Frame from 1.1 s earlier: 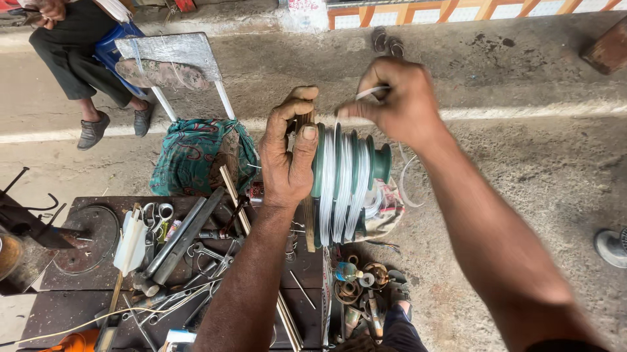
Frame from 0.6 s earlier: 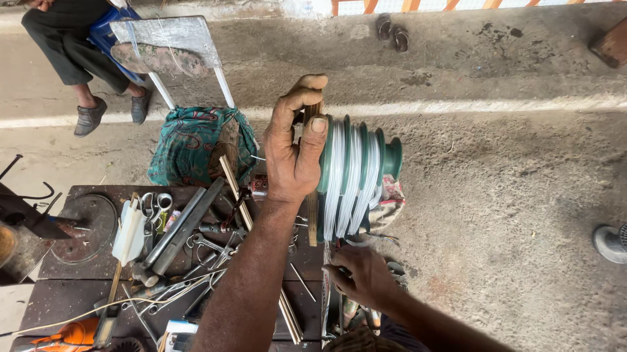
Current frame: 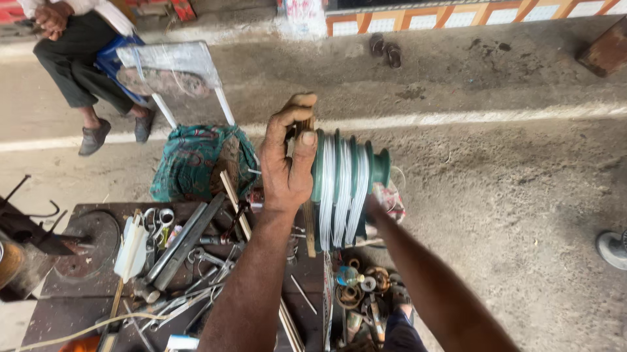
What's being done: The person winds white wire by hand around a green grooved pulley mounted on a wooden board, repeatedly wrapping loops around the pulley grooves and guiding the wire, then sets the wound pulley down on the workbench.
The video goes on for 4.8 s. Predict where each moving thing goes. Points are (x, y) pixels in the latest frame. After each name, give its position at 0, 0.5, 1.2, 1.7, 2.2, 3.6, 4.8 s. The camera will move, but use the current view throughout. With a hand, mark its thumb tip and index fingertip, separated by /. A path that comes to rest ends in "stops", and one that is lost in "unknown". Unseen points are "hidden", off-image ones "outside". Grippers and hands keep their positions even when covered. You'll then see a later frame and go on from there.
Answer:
white wire strand: (397, 181) (346, 176) (338, 237) (364, 213) (352, 167) (334, 259) (364, 105)
right hand: (341, 190)/(338, 189) (349, 164)/(361, 168) (332, 255)/(348, 254) (340, 213)/(336, 201) (352, 158)/(366, 157) (328, 269)/(337, 277) (344, 125)/(360, 122)

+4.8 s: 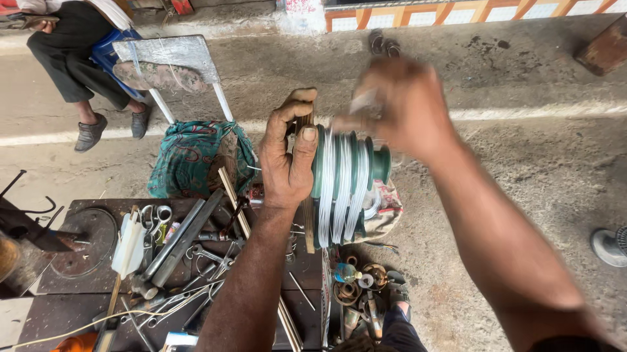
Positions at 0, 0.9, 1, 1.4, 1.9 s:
green grooved pulley on wooden board: (341, 186) (334, 188) (337, 186) (338, 180) (314, 180)
white wire strand: (362, 102) (333, 168) (353, 97) (355, 176) (343, 168)
left hand: (311, 127)/(309, 111) (297, 127)/(299, 110) (298, 128)/(298, 110) (331, 153)/(300, 117) (296, 158)/(257, 149)
right hand: (342, 121)/(359, 118) (329, 176)/(348, 170) (324, 116)/(350, 116) (330, 150)/(343, 152) (405, 157)/(394, 142)

